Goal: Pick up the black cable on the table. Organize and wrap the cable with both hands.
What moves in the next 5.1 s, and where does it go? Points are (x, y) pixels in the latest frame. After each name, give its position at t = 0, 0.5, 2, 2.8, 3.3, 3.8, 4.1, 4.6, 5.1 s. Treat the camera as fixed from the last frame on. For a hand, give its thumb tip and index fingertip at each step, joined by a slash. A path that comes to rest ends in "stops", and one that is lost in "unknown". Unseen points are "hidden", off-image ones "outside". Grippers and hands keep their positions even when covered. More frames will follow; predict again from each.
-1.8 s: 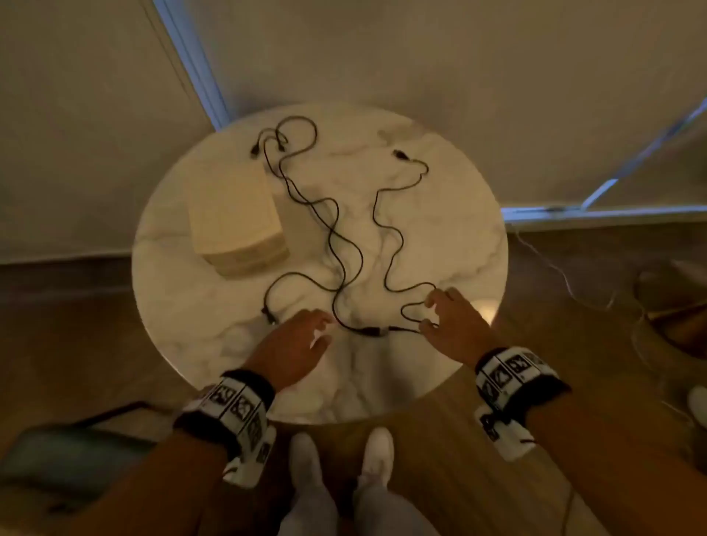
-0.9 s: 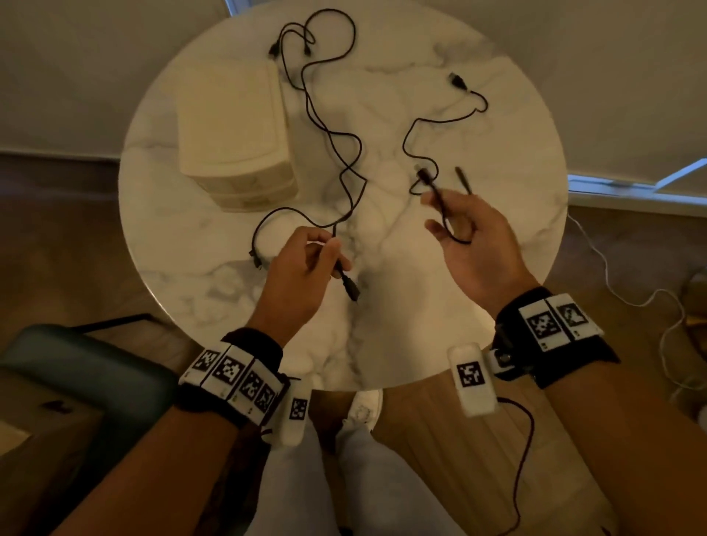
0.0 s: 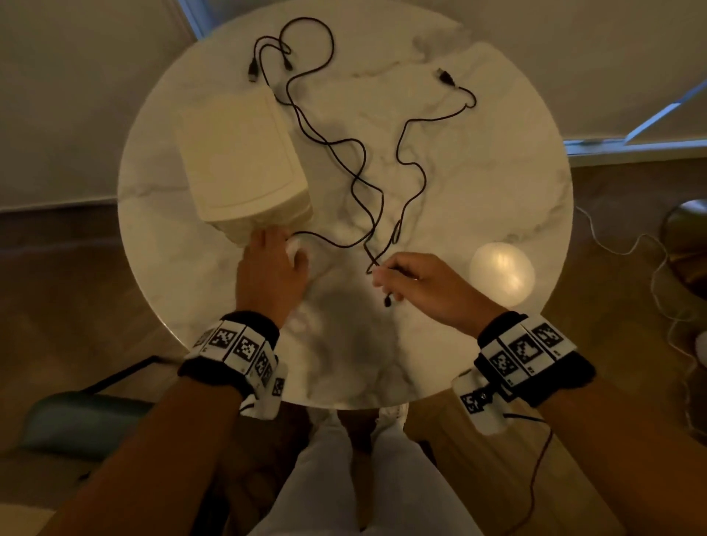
bunch of black cables: (362, 182) (348, 176) (388, 211) (491, 176) (470, 221) (475, 243) (486, 228) (498, 241) (469, 254)
left hand: (305, 251)/(292, 239) (278, 266)/(267, 267) (444, 264)/(444, 269) (460, 202)/(452, 210) (440, 253)/(423, 257) (418, 261)/(418, 267) (430, 289)/(427, 285) (426, 299)/(411, 292) (422, 280)/(407, 275)
right hand: (376, 269)/(375, 284) (366, 257)/(351, 272) (455, 255)/(475, 300) (572, 109)/(548, 149) (439, 281)/(465, 237) (481, 239)/(484, 272) (531, 208)/(507, 247) (457, 310)/(497, 294) (448, 279)/(471, 301)

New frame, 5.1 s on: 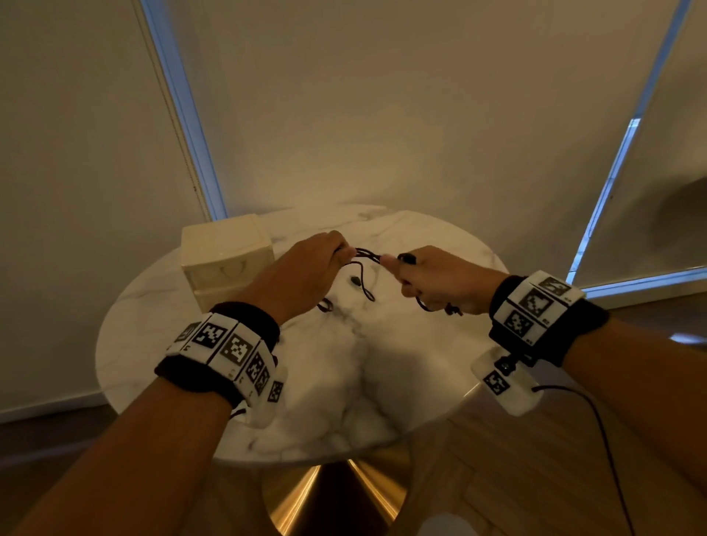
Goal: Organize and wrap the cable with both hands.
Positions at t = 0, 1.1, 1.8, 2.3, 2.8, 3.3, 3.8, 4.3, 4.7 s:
bunch of black cables: (404, 260) (417, 251) (424, 253) (407, 288) (412, 270) (425, 243) (413, 251) (403, 277) (416, 266)
left hand: (353, 245)/(345, 259) (396, 287)/(395, 281) (373, 275)/(359, 284) (355, 272)/(339, 280) (350, 267)/(337, 279) (379, 259)/(365, 273) (378, 289)/(377, 294) (370, 288)/(362, 300) (367, 241)/(359, 258)
right hand: (381, 256)/(410, 277) (393, 256)/(397, 263) (393, 223)/(390, 229) (379, 310)/(402, 328) (382, 274)/(396, 296) (418, 194)/(424, 217) (397, 296)/(420, 278) (385, 299)/(401, 313) (390, 233)/(389, 249)

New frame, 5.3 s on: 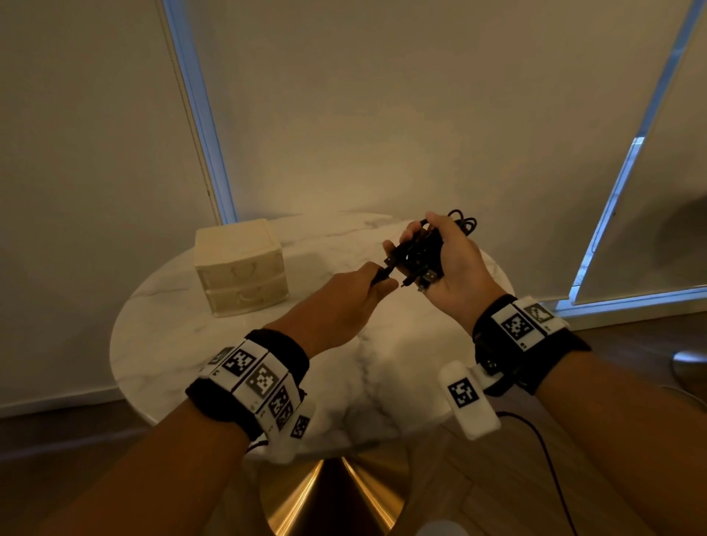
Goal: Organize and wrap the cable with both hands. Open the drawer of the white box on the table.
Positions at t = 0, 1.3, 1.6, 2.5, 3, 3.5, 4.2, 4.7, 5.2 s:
bunch of black cables: (424, 252) (391, 277) (385, 287) (379, 284) (368, 298) (365, 298) (356, 316) (336, 281) (309, 228)
left hand: (395, 278)/(384, 289) (365, 303)/(370, 248) (371, 313)/(378, 259) (371, 300)/(363, 267) (364, 318)/(348, 301) (353, 303)/(345, 292) (347, 333)/(330, 332) (319, 301)/(303, 291) (278, 295)/(259, 269)
right hand: (422, 215)/(416, 226) (387, 315)/(388, 300) (392, 327)/(393, 319) (386, 313)/(378, 302) (383, 322)/(374, 307) (362, 331)/(370, 319) (356, 332)/(354, 319) (350, 299)/(357, 299) (308, 247)/(320, 247)

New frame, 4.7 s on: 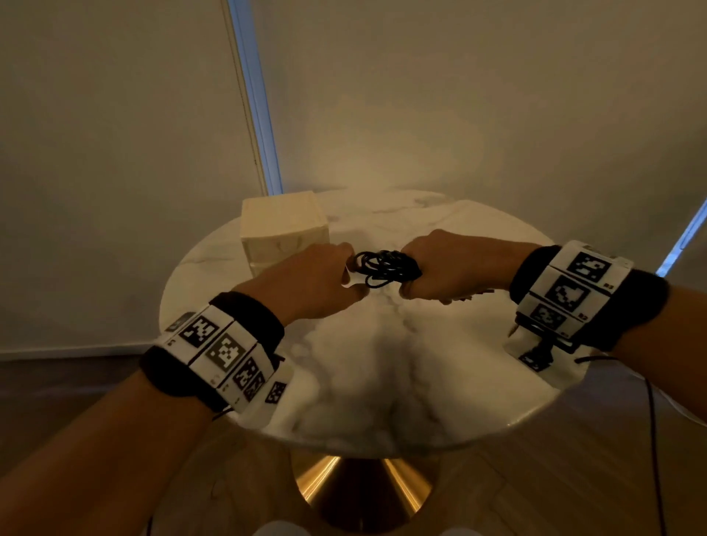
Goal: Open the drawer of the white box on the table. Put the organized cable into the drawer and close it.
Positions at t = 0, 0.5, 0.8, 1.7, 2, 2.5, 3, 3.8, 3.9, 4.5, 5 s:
bunch of black cables: (389, 266) (362, 204) (342, 201) (313, 211) (296, 225) (289, 255) (280, 242) (292, 249) (293, 253) (278, 251) (283, 252)
small translucent white drawer: (286, 244) (286, 244) (285, 241) (282, 230) (272, 241) (262, 238) (248, 210) (248, 210) (248, 210) (248, 210) (259, 227)
left hand: (369, 287)/(352, 274) (324, 275)/(305, 245) (312, 282)/(289, 234) (282, 276)/(272, 250) (272, 288)/(274, 287) (256, 294)/(278, 295) (256, 242)/(265, 239) (277, 254)/(278, 250) (275, 259)/(276, 257) (245, 238)/(249, 226) (249, 243)/(251, 233)
right hand: (404, 287)/(412, 288) (360, 225)/(373, 226) (341, 221)/(353, 222) (309, 228)/(316, 242) (300, 241)/(307, 247) (294, 268)/(303, 269) (265, 266)/(294, 257) (285, 262)/(290, 255) (289, 266)/(294, 255) (285, 262)/(302, 241) (296, 289)/(303, 266)

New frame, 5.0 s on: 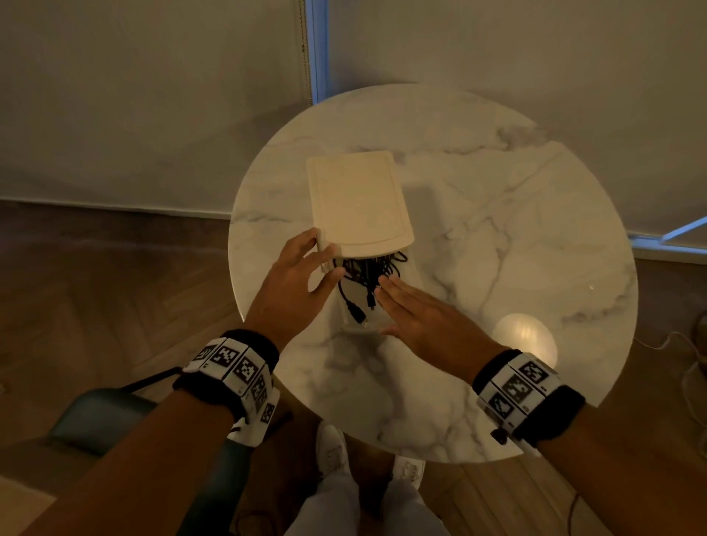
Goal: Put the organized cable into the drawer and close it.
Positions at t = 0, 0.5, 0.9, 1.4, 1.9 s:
small translucent white drawer: (365, 296) (361, 291) (359, 290) (360, 276) (358, 259)
left hand: (337, 272)/(334, 249) (337, 266)/(327, 251) (342, 266)/(334, 246) (335, 259)/(325, 230) (334, 264)/(315, 235)
right hand: (385, 330)/(386, 291) (385, 316)/(377, 287) (373, 313)/(367, 283) (375, 297)/(374, 278) (371, 262)/(407, 220)

